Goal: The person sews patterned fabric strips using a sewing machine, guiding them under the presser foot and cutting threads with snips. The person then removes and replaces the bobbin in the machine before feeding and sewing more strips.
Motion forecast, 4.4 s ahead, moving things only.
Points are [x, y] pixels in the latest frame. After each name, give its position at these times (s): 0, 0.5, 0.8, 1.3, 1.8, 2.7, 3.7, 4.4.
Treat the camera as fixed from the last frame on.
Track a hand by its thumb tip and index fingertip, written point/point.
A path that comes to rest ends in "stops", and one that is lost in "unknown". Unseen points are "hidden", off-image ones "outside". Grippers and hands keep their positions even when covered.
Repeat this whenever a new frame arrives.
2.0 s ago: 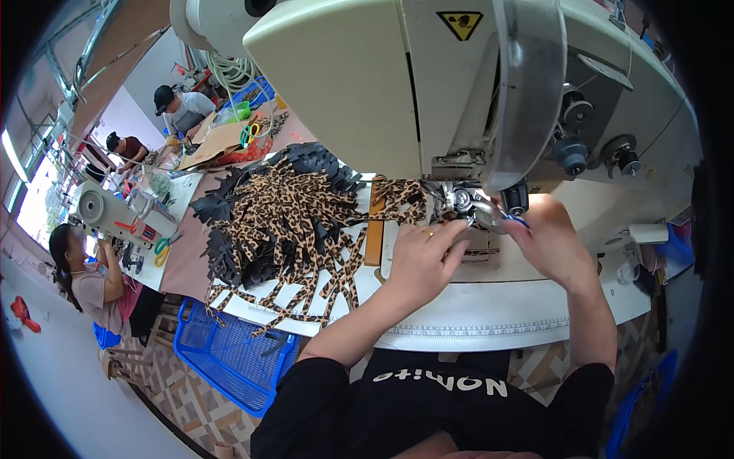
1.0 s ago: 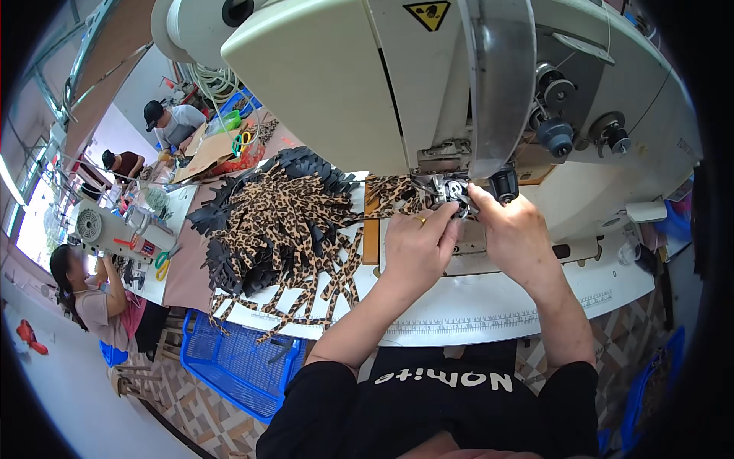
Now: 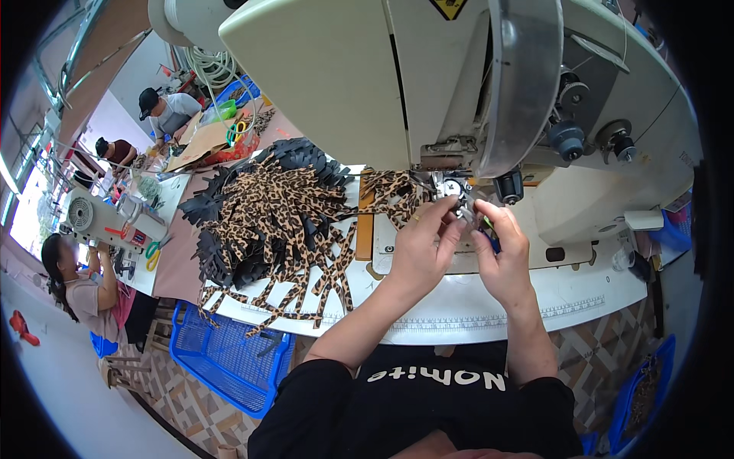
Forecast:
blue-handled thread snips: [486, 227] hidden hidden hidden hidden [620, 258] [544, 271] [554, 253]
empty silver bobbin: hidden hidden hidden hidden [462, 278] [514, 303] stops
bobbin wound with black thread: [624, 148] [624, 148] [624, 148] [624, 148] [624, 148] [618, 206] [520, 237] [521, 250]
metal bobbin case: [453, 190] [439, 217] [436, 230] hidden hidden [457, 234] [520, 234] [525, 250]
left hand: [460, 225]/[454, 203] [444, 232]/[438, 224] [450, 240]/[438, 238] [442, 233]/[435, 224] [447, 237]/[445, 228] [456, 242]/[460, 235] [520, 245]/[525, 217] [513, 251]/[512, 228]
right hand: [478, 234]/[479, 204] [485, 227]/[479, 205] [487, 224]/[482, 204] [488, 215]/[482, 182] [482, 300]/[472, 277] [613, 207]/[633, 188] [541, 238]/[547, 231] [539, 232]/[543, 225]

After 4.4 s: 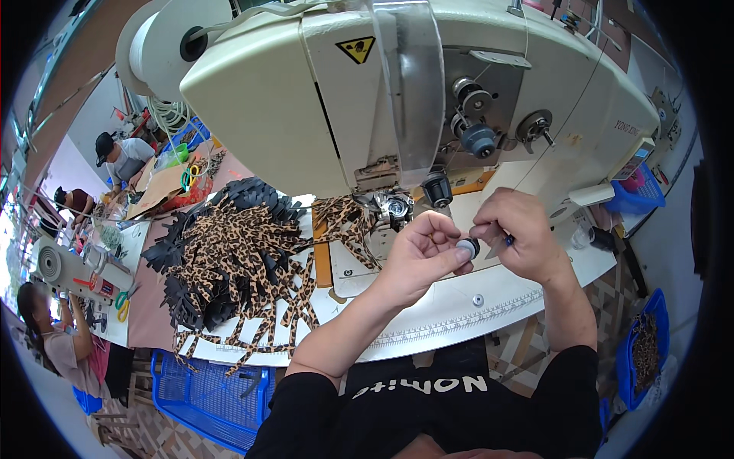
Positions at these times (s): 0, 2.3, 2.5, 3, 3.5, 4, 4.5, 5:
blue-handled thread snips: [501, 244] [430, 259] [430, 262] [427, 236] [425, 214] [420, 208] [421, 209] hidden
bobbin wound with black thread: [468, 248] [393, 271] [395, 264] hidden hidden hidden hidden hidden
metal bobbin case: [471, 247] [398, 270] [399, 262] [400, 205] hidden hidden hidden [406, 203]
left hand: [461, 251]/[457, 231] [390, 275]/[371, 268] [393, 273]/[377, 266] [389, 245]/[385, 226] [393, 230]/[393, 208] [308, 448]/[327, 437] outside outside
right hand: [484, 229]/[485, 221] [410, 265]/[399, 261] [409, 266]/[406, 260] [416, 207]/[412, 190] [424, 216]/[404, 203] [413, 213]/[403, 203] [417, 213]/[399, 198] [423, 189]/[423, 180]

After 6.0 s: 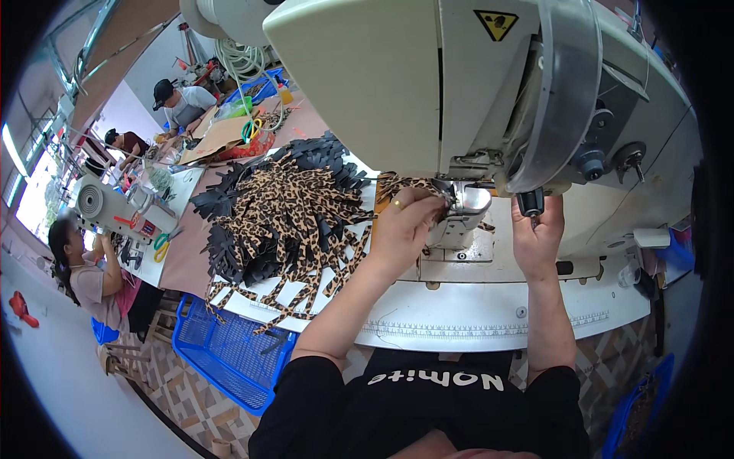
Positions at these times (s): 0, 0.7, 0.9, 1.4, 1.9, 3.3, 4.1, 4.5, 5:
leopard-print fabric strip piece: [437, 213] [445, 211] [447, 210] [448, 212] [432, 227] [433, 252] [445, 246] [451, 236] [461, 216]
left hand: [433, 213]/[439, 202] [433, 216]/[444, 208] [435, 214]/[446, 208] [434, 209]/[445, 205] [438, 201]/[442, 194] [443, 213]/[440, 202] [449, 211]/[434, 189] [451, 212]/[431, 186] [444, 236]/[453, 225]
right hand: [516, 197]/[524, 190] [505, 211]/[508, 204] [491, 225]/[491, 210] [468, 237]/[462, 203] [467, 248]/[464, 208] [472, 246]/[469, 215] [480, 245]/[481, 225] [489, 232]/[490, 223] [472, 237]/[470, 221]

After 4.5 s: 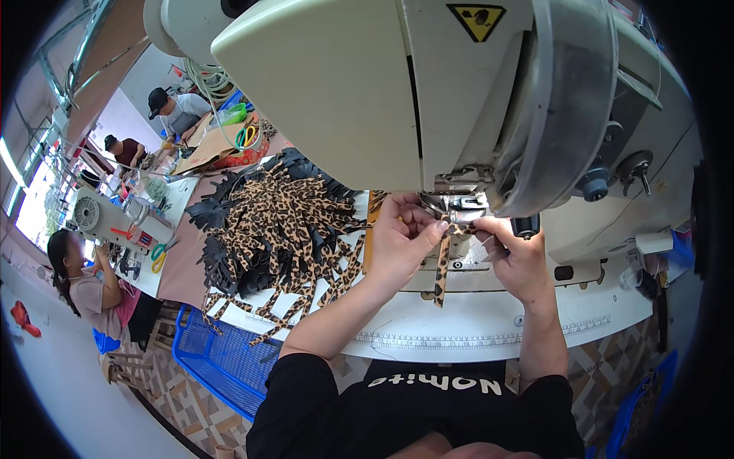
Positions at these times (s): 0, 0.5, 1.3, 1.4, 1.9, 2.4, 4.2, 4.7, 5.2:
blue-handled thread snips: [484, 255] [486, 257] [472, 264] [475, 270] [536, 308] [522, 319] hidden hidden hidden
leopard-print fabric strip piece: [445, 247] [455, 226] [443, 230] [441, 229] [410, 235] stops
left hand: [444, 223]/[422, 196] [437, 248]/[446, 237] [435, 235]/[444, 221] [434, 229]/[443, 217] [418, 193]/[421, 179] [395, 183]/[397, 166] [428, 323]/[433, 308] stops
right hand: [484, 242]/[485, 234] [467, 248]/[464, 231] [452, 256]/[452, 233] [453, 264]/[453, 244] [529, 305]/[532, 289] [517, 321]/[523, 307] [655, 173]/[650, 157] unknown

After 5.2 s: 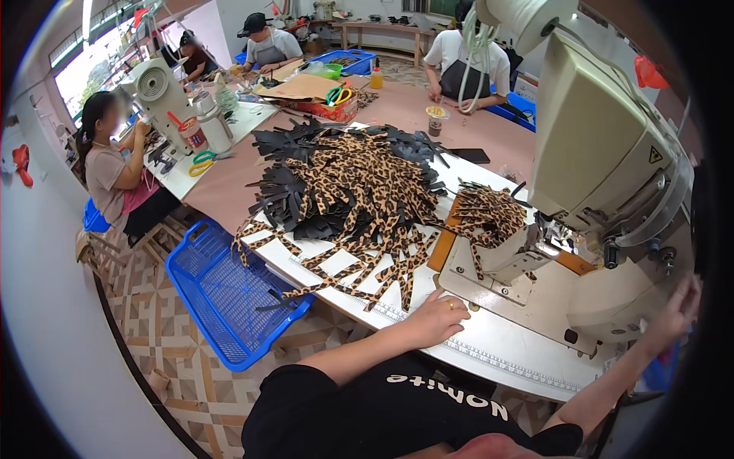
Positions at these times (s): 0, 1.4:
right hand: [676, 281]/[679, 275] [661, 285]/[661, 280]

